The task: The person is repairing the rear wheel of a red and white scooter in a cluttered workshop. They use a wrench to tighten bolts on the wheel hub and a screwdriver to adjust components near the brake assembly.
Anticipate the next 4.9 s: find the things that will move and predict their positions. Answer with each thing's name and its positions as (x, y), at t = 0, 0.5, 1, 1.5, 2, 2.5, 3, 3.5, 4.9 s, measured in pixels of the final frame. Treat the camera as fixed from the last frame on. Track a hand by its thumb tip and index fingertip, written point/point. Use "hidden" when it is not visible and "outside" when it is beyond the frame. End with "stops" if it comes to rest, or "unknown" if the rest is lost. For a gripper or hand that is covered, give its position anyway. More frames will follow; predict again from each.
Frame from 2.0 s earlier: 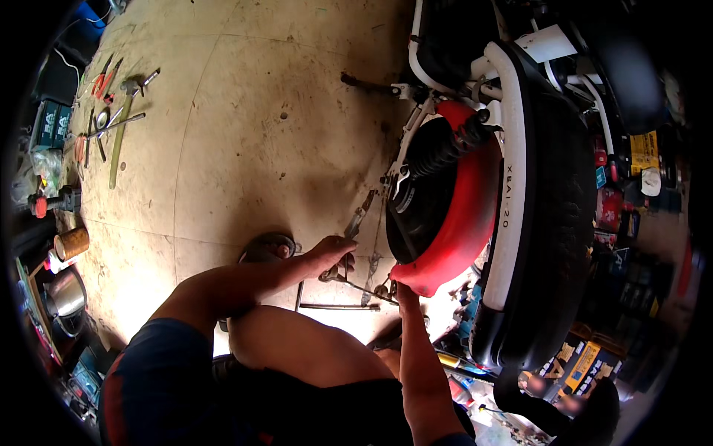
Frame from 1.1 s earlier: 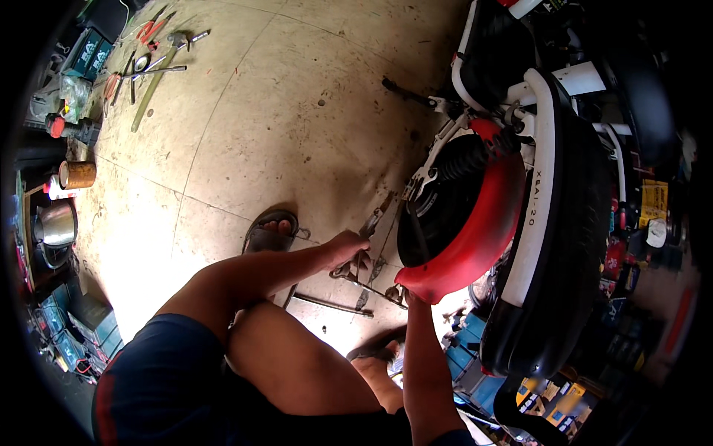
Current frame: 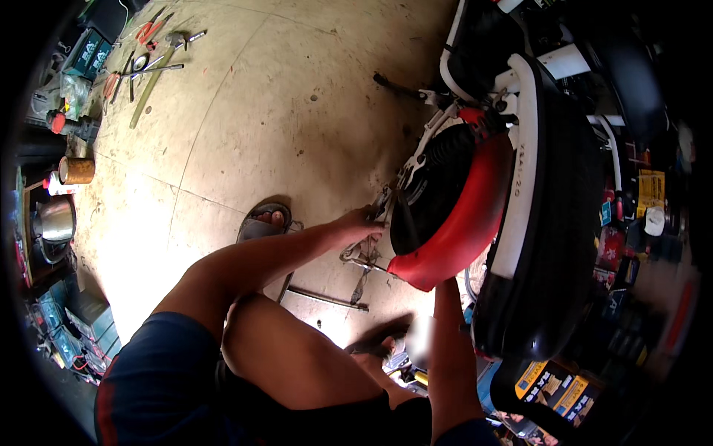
metal U-shaped kickstand: (368, 259) (380, 252) (374, 249) (371, 257) (379, 255) (386, 257) (387, 256) (390, 258) (426, 261)
left hand: (388, 226)/(382, 220) (361, 212)/(352, 207) (317, 214)/(306, 209) (343, 215)/(338, 210) (349, 207)/(342, 204) (347, 201)/(341, 201) (350, 200)/(344, 203) (348, 208)/(342, 214) (502, 184)/(505, 169)
right hand: (423, 248)/(425, 249) (425, 229)/(424, 233) (403, 219)/(405, 223) (395, 230)/(398, 231) (425, 206)/(418, 198) (432, 196)/(421, 198) (431, 197)/(419, 198) (433, 199)/(424, 196) (440, 209)/(430, 204)

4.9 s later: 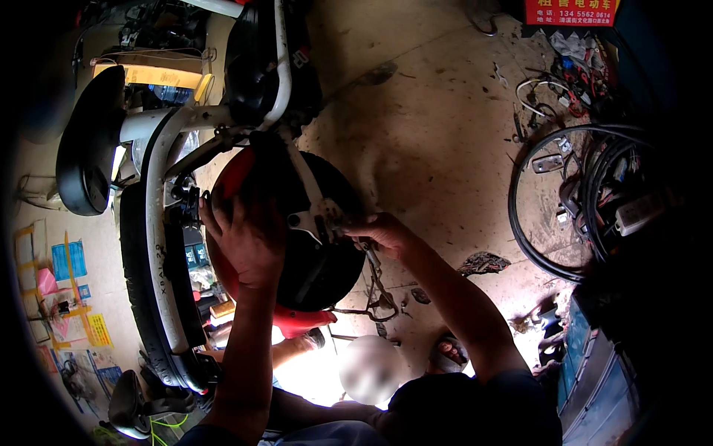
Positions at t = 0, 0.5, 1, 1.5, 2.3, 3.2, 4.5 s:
metal U-shaped kickstand: (377, 290) (376, 290) (375, 297) (370, 302) (374, 302) (380, 300) (375, 306)
left hand: (268, 200)/(260, 183) (278, 200)/(263, 181) (280, 203)/(264, 190) (281, 205)/(269, 194) (373, 272)/(377, 273) (366, 260)/(374, 271) (358, 261)/(368, 277)
right hand: (347, 230)/(344, 227) (352, 230)/(346, 229) (359, 240)/(354, 251) (357, 236)/(344, 246) (478, 296)/(487, 289) (367, 219)/(365, 209) (356, 224)/(357, 211)

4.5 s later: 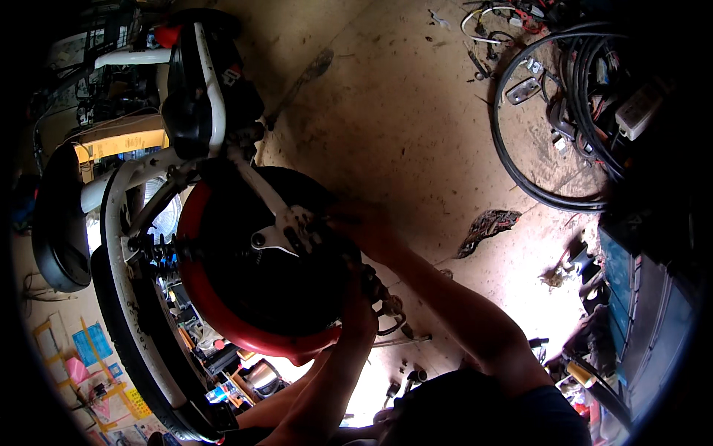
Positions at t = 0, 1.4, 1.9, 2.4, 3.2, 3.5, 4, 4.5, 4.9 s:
right hand: (335, 224)/(333, 211) (336, 237)/(332, 229) (335, 227)/(345, 227) (339, 225)/(344, 220) (349, 223)/(352, 221) (343, 227)/(346, 223) (337, 228)/(346, 223) (412, 272)/(419, 264) (402, 267)/(400, 260)

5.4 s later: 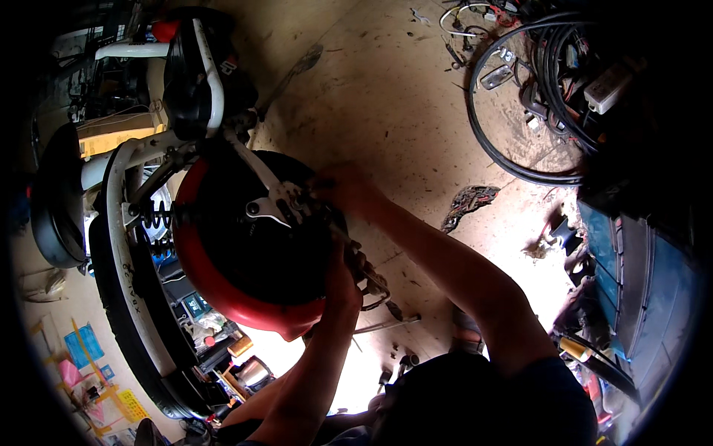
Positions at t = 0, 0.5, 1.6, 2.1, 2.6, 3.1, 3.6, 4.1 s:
right hand: (314, 195)/(312, 187) (313, 197)/(308, 190) (314, 194)/(313, 190) (312, 198)/(323, 195) (328, 184)/(326, 178) (315, 198)/(314, 191) stops

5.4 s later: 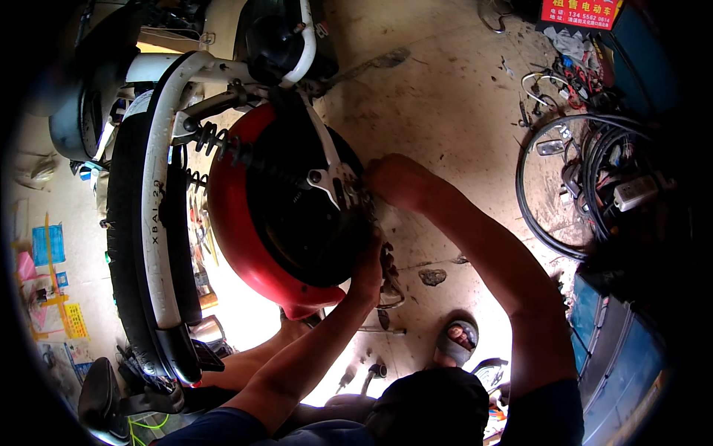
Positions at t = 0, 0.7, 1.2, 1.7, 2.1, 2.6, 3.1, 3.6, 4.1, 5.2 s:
T-handle socket wrench: (379, 330) (379, 330) (379, 330) (348, 328) (366, 349) (346, 400) (462, 255) (453, 177) (445, 168) (446, 167)
left hand: (376, 231)/(383, 245) (377, 229)/(386, 245) (386, 232)/(394, 243) (385, 344)/(380, 315) (362, 351)/(363, 343) (298, 445)/(307, 442) (407, 215)/(419, 208) (400, 172)/(407, 163) (395, 173)/(400, 166) (378, 173)/(389, 160)
right hand: (378, 187)/(376, 185) (367, 186)/(376, 187) (406, 191)/(409, 188) (397, 332)/(398, 328) (367, 356)/(368, 346) (433, 350)/(422, 324) (545, 284)/(537, 278) (522, 184)/(514, 183) (522, 167)/(515, 160) (510, 164)/(505, 147)

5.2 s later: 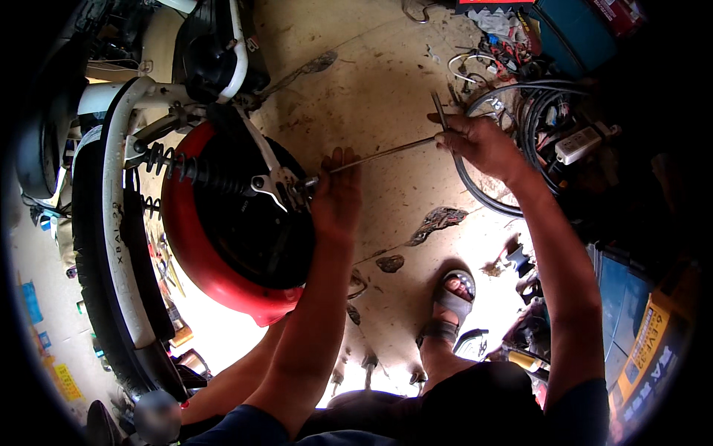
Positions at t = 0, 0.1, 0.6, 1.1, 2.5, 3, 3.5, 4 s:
left hand: (319, 173)/(326, 158) (322, 171)/(330, 157) (329, 164)/(337, 156) (332, 165)/(341, 158) (322, 167)/(333, 162) stops
right hand: (443, 140)/(435, 126) (441, 125)/(433, 129) (449, 118)/(451, 131) (450, 111)/(438, 99) (439, 125)/(440, 115) (442, 133)/(433, 114) (435, 132)/(411, 96) (431, 111)/(431, 131)

